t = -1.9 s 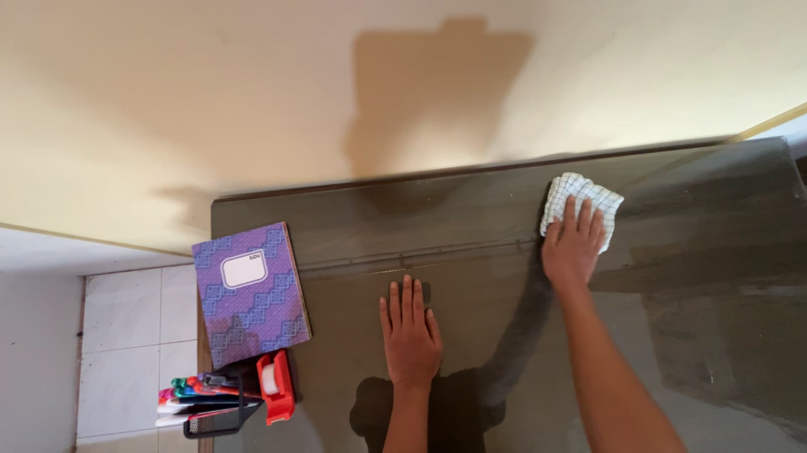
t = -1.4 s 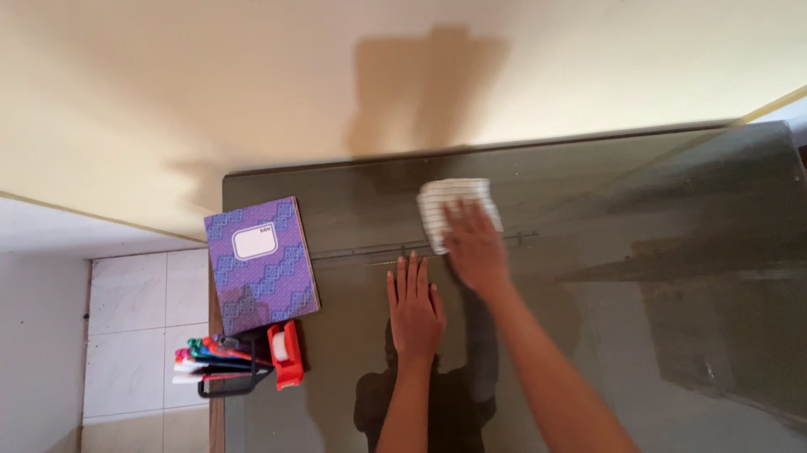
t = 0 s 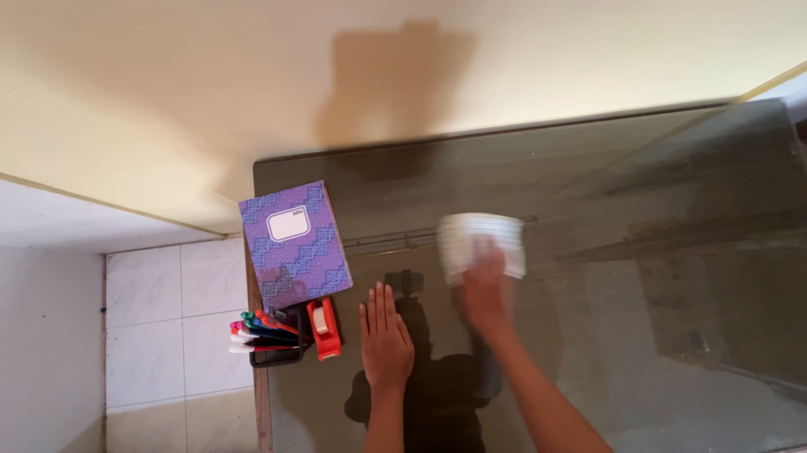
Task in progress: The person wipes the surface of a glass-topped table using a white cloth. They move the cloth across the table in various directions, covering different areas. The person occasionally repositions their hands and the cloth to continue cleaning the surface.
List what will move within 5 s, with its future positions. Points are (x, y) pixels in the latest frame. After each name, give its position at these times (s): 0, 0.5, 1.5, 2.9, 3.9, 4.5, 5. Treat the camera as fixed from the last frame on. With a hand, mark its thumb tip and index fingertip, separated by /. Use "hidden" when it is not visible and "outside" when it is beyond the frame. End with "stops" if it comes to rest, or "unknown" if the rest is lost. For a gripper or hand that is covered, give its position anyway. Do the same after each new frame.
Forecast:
white checkered cloth: (480, 247) (415, 190) (494, 200) (568, 264) (564, 176) (417, 188) (604, 151)
left hand: (396, 316)/(385, 287) (399, 314)/(384, 286) (394, 312)/(379, 284) (483, 297)/(464, 267) (482, 294)/(461, 265) stops
right hand: (472, 280)/(475, 257) (400, 215)/(405, 186) (475, 223)/(483, 200) (562, 292)/(568, 266) (546, 202)/(555, 174) (423, 211)/(414, 184) (573, 159)/(593, 137)

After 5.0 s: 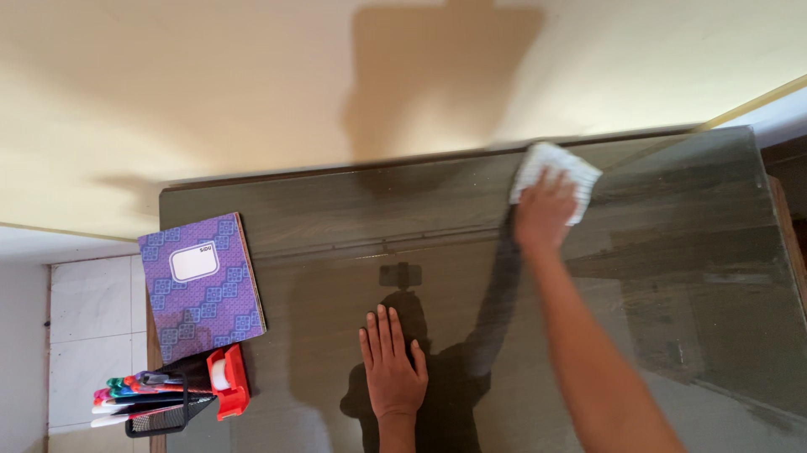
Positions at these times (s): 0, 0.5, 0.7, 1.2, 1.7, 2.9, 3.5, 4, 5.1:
white checkered cloth: (555, 181) (451, 223) (598, 234) (498, 276) (447, 348) (438, 265) (540, 184) (459, 182) (506, 326)
right hand: (522, 188)/(544, 165) (450, 253)/(447, 224) (557, 240)/(577, 219) (487, 311)/(493, 278) (447, 383)/(441, 351) (440, 292)/(437, 262) (506, 202)/(523, 178) (453, 209)/(453, 181) (502, 350)/(512, 324)

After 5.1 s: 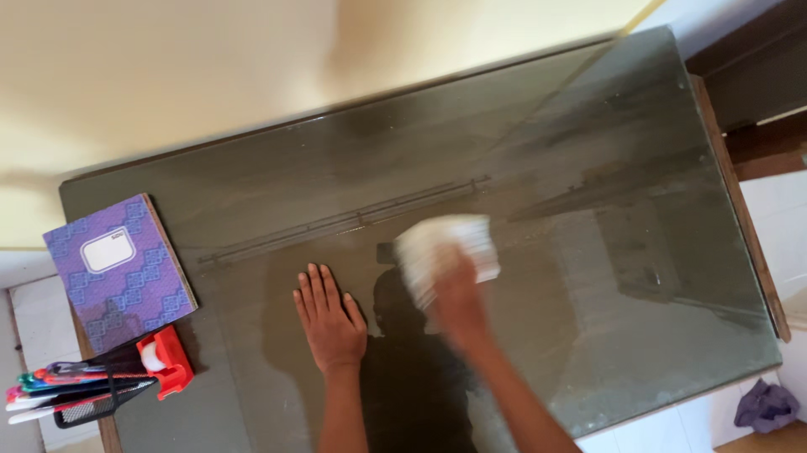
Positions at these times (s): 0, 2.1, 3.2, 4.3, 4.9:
white checkered cloth: (445, 257) (450, 196) (408, 181) (530, 172) (399, 143)
left hand: (344, 295)/(321, 266) (347, 292)/(325, 264) (347, 295)/(322, 269) (342, 267)/(333, 236) (337, 262)/(322, 234)
right hand: (444, 280)/(450, 253) (436, 231)/(437, 203) (405, 213)/(405, 186) (496, 183)/(516, 158) (384, 173)/(384, 152)

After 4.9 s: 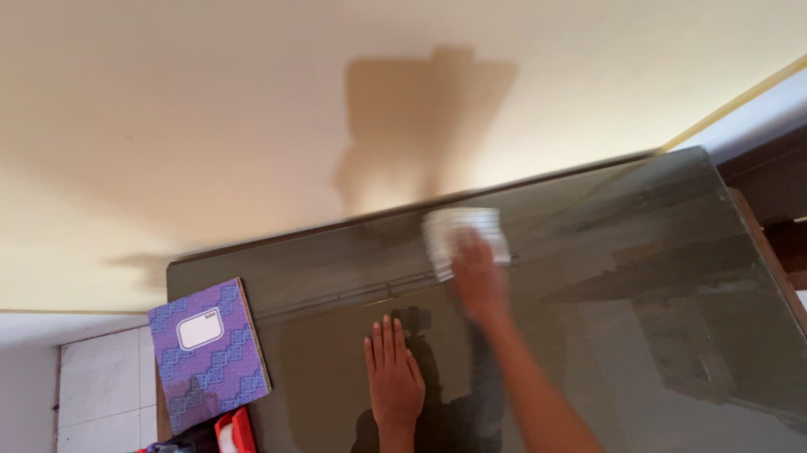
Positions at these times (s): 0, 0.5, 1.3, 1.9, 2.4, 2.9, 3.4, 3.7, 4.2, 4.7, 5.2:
white checkered cloth: (465, 240) (387, 247) (450, 273) (624, 414) outside outside outside outside outside outside outside
left hand: (406, 350)/(393, 321) (409, 353)/(394, 325) (406, 357)/(393, 326) (455, 436)/(445, 403) outside outside outside outside outside outside outside
right hand: (451, 266)/(451, 248) (385, 276)/(384, 252) (449, 303)/(449, 275) (571, 428)/(583, 401) outside outside outside outside outside outside outside

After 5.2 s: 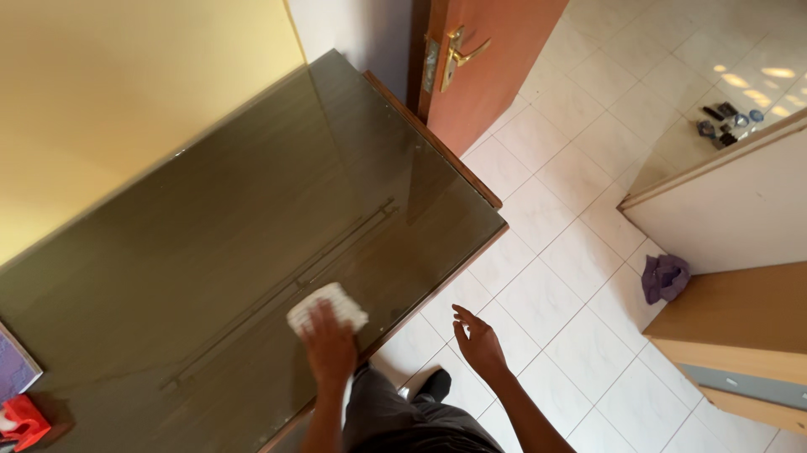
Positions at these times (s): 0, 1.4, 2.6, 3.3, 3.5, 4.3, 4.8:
white checkered cloth: (327, 315) (366, 195) (333, 251) (431, 245) (392, 259) (408, 268) (321, 346)
left hand: (351, 322)/(326, 301) (387, 218)/(383, 212) (351, 256)/(336, 260) (453, 252)/(433, 231) (414, 270)/(394, 250) (432, 275)/(407, 256) (352, 325)/(319, 325)
right hand: (455, 324)/(455, 306) (507, 273)/(509, 262) (479, 210)/(476, 186) (473, 232)/(456, 208) (471, 230)/(455, 207) (463, 256)/(440, 214) (462, 259)/(439, 215)

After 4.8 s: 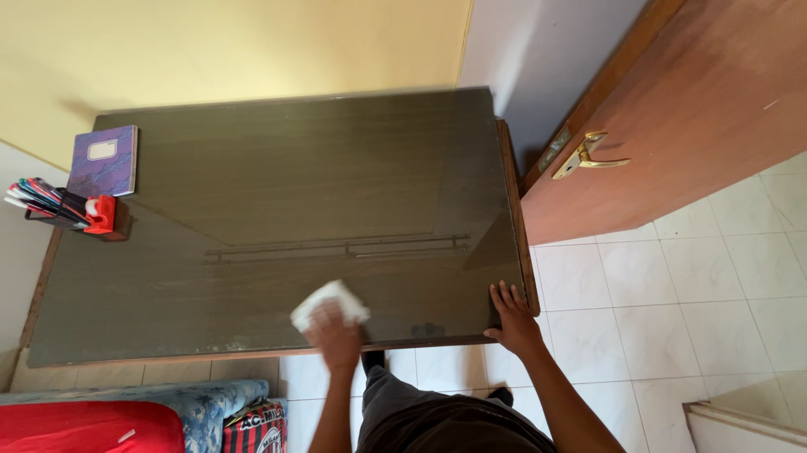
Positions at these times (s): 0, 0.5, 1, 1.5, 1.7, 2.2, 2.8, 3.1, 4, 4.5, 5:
white checkered cloth: (329, 311) (377, 310) (346, 309) (342, 305) (281, 320) (402, 307) (315, 295) (436, 301) (457, 313) (404, 296) (479, 300)
left hand: (362, 314)/(339, 294) (389, 323)/(383, 298) (365, 321)/(353, 297) (359, 322)/(351, 295) (307, 323)/(288, 303) (411, 320)/(405, 292) (350, 298)/(332, 277) (446, 318)/(443, 289) (467, 330)/(465, 301) (427, 308)/(413, 284) (486, 314)/(485, 286)
right hand: (486, 335)/(494, 285) (485, 333)/(494, 287) (487, 325)/(499, 286) (492, 330)/(502, 288) (491, 330)/(502, 288) (493, 328)/(503, 291) (490, 328)/(508, 291) (493, 326)/(502, 288) (525, 316)/(531, 298) (541, 322)/(546, 301) (528, 304)/(536, 280)

